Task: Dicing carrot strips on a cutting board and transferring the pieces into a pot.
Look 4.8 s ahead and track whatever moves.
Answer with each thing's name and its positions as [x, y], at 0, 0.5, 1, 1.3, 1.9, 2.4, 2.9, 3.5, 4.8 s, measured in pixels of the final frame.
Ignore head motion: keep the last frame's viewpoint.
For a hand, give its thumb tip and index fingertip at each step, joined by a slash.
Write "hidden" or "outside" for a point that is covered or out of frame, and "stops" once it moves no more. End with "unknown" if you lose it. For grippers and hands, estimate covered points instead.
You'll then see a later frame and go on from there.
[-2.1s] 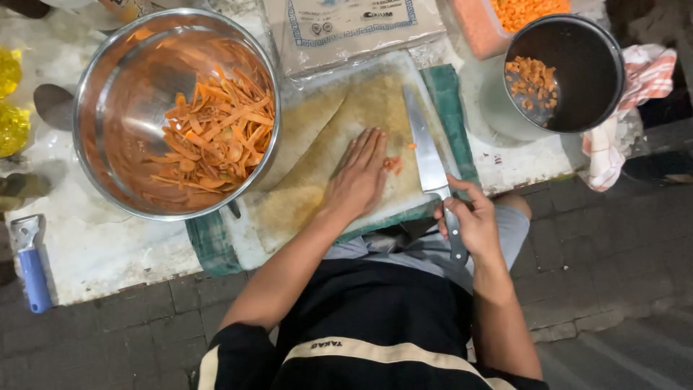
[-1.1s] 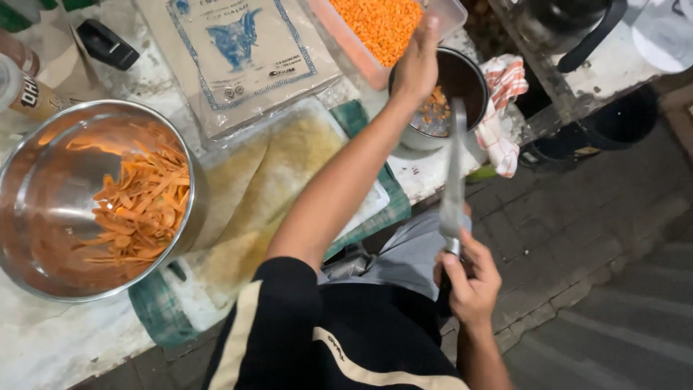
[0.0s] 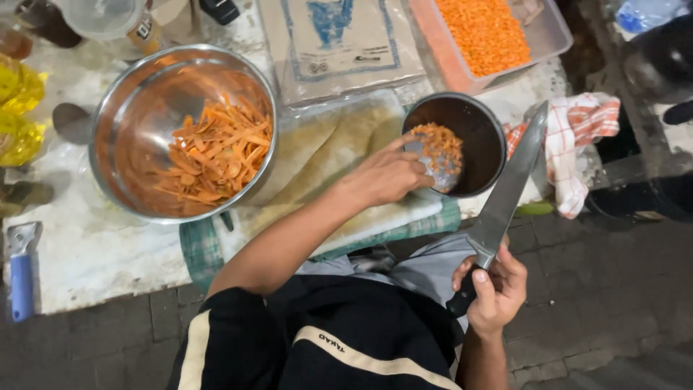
chef's knife with black handle: [500, 208] [474, 206] [469, 199] [454, 188] [448, 205] [382, 228] [365, 229] [357, 222] [343, 204]
dark metal pot: [454, 145] [371, 110] [342, 116] stops
thin carrot strip: hidden hidden hidden hidden [292, 203] [324, 208] [327, 222] [288, 231] hidden
left hand: [416, 183]/[425, 185] [353, 160]/[364, 150] [192, 150]/[186, 141] [218, 151]/[215, 144] [275, 208]/[279, 202] [316, 209]/[322, 204] [312, 241]/[311, 223] [346, 216]/[346, 215] [332, 216]/[334, 218]
right hand: [478, 272]/[502, 249] [462, 272]/[479, 244] [457, 263]/[476, 236] [444, 258]/[459, 226] [438, 271]/[455, 242] [396, 280]/[398, 254] [387, 274]/[381, 247] [380, 263]/[366, 235] [360, 239]/[351, 207]

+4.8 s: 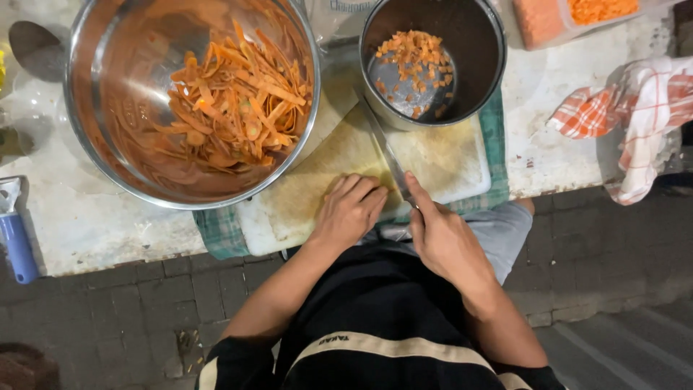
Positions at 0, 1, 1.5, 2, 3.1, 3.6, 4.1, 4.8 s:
left hand: [387, 188]/[388, 190] [385, 198]/[387, 190] [367, 197]/[367, 195] [369, 198]/[369, 196] [377, 204]/[377, 196] [375, 203]/[381, 193] [373, 206]/[385, 196] [372, 197]/[375, 195]
right hand: [416, 216]/[407, 176] [410, 220]/[399, 179] [406, 224]/[401, 181] [409, 231]/[402, 186] [405, 233]/[402, 190] [405, 225]/[402, 181] [405, 226]/[401, 179] [405, 223]/[396, 177]

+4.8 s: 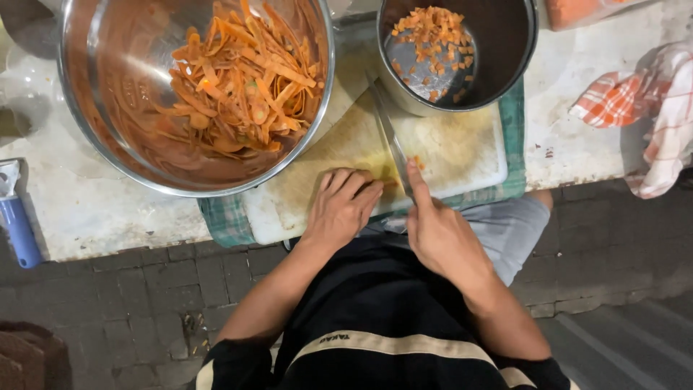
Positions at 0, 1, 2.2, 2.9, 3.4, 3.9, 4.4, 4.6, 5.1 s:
chef's knife with black handle: [398, 158] [393, 160] [384, 153] [402, 190] [446, 220] [410, 230] [463, 211] [512, 226] [517, 192]
left hand: [383, 185]/[386, 182] [388, 187]/[383, 183] [385, 183]/[383, 181] [424, 223]/[425, 193] [418, 176]/[395, 134] [423, 149]/[394, 113] outside outside [186, 53]/[197, 52]
right hand: [417, 213]/[409, 164] [409, 225]/[406, 175] [398, 212]/[396, 163] [434, 237]/[445, 224] [471, 269]/[463, 243] [417, 258]/[416, 232] [466, 274]/[476, 250] [499, 282]/[514, 261] [503, 262]/[525, 237]

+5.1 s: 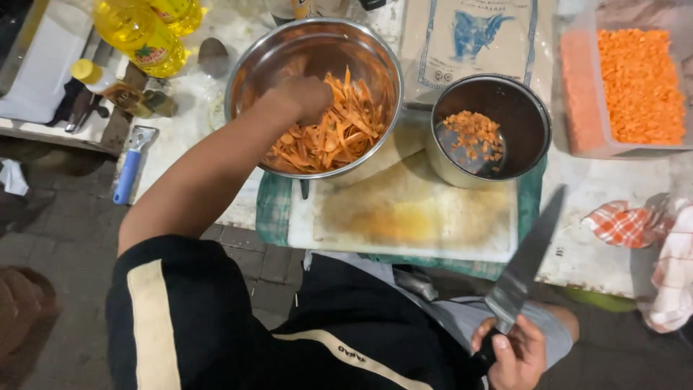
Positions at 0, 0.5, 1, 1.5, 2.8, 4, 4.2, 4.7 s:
chef's knife with black handle: [518, 276] [468, 272] [463, 266] [460, 266] [439, 292] [461, 307] [449, 300] [448, 275]
thin carrot strip: hidden hidden hidden [300, 94] [412, 217] [447, 227] [429, 229] [434, 231]
left hand: [308, 113]/[314, 115] [331, 119]/[334, 111] [300, 104]/[300, 106] [282, 89]/[286, 96] [412, 214]/[403, 219] [417, 232]/[425, 225] [398, 240]/[410, 231] [427, 238]/[435, 225]
right hand: [498, 341]/[520, 317] [462, 330]/[476, 302] [459, 325]/[471, 300] [457, 323]/[469, 297] [451, 348]/[452, 320] [457, 357]/[470, 332] [451, 354]/[462, 326] [453, 334]/[459, 302]

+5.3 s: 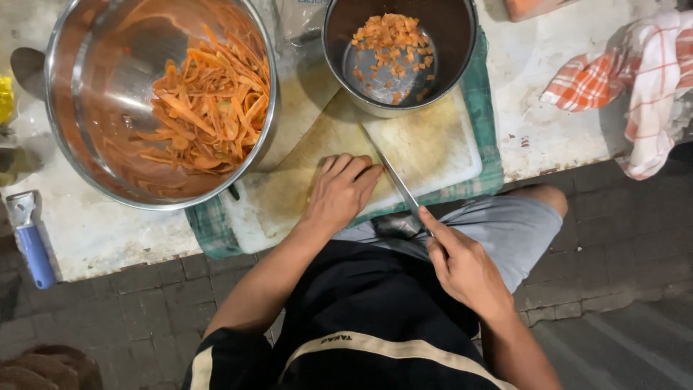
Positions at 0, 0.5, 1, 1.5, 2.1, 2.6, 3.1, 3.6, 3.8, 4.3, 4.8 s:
chef's knife with black handle: [403, 191] [390, 176] [385, 172] [379, 168] [370, 167] [368, 168] [366, 165] [364, 161] [359, 165] stops
thin carrot strip: [383, 169] hidden hidden hidden hidden [352, 187] [354, 188] [348, 188] [346, 188] stops
left hand: [379, 168]/[382, 168] [382, 170]/[379, 172] [380, 178]/[379, 177] [371, 178]/[372, 177] [365, 178]/[367, 182] [355, 188]/[351, 183] [350, 184]/[348, 188] [358, 187]/[354, 189] [354, 187]/[353, 188] [330, 189]/[328, 189] [335, 189]/[334, 192]
right hand: [433, 241]/[417, 210] [414, 224]/[400, 186] [409, 220]/[396, 181] [399, 214]/[384, 174] [389, 215]/[377, 173] [388, 220]/[376, 176] [381, 217]/[373, 170] [381, 213]/[371, 165] [373, 222]/[370, 173] [371, 219]/[366, 172] [374, 217]/[368, 167]

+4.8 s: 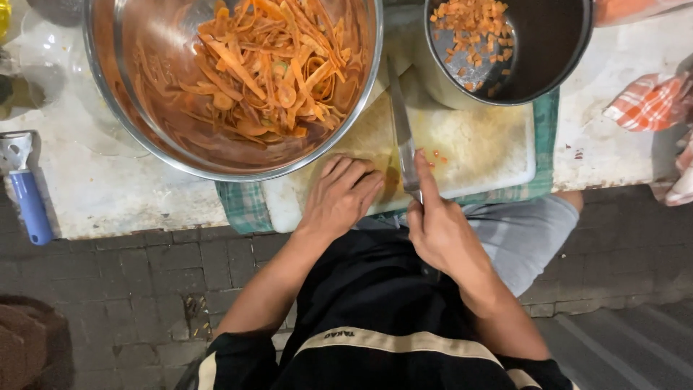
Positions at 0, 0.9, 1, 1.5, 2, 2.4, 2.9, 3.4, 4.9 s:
chef's knife with black handle: [407, 152] [397, 147] [401, 149] [393, 153] [396, 153] [388, 150] [415, 163] [470, 203] [579, 164]
small pile of diced carrot: [435, 157] [435, 157] [435, 157] [435, 157] [435, 157] [435, 157] [435, 157] [410, 158] hidden
left hand: [384, 174]/[382, 178] [390, 178]/[391, 175] [382, 177]/[383, 168] [382, 172]/[382, 172] [387, 173]/[385, 175] [388, 176]/[384, 174] [391, 173]/[385, 176] [399, 171]/[387, 132] outside
right hand: [417, 207]/[417, 153] [408, 207]/[412, 151] [414, 210]/[414, 152] [404, 208]/[403, 151] [408, 202]/[408, 145] [397, 199]/[400, 147] [422, 208]/[424, 157] [486, 243]/[480, 218] [574, 232]/[607, 214]

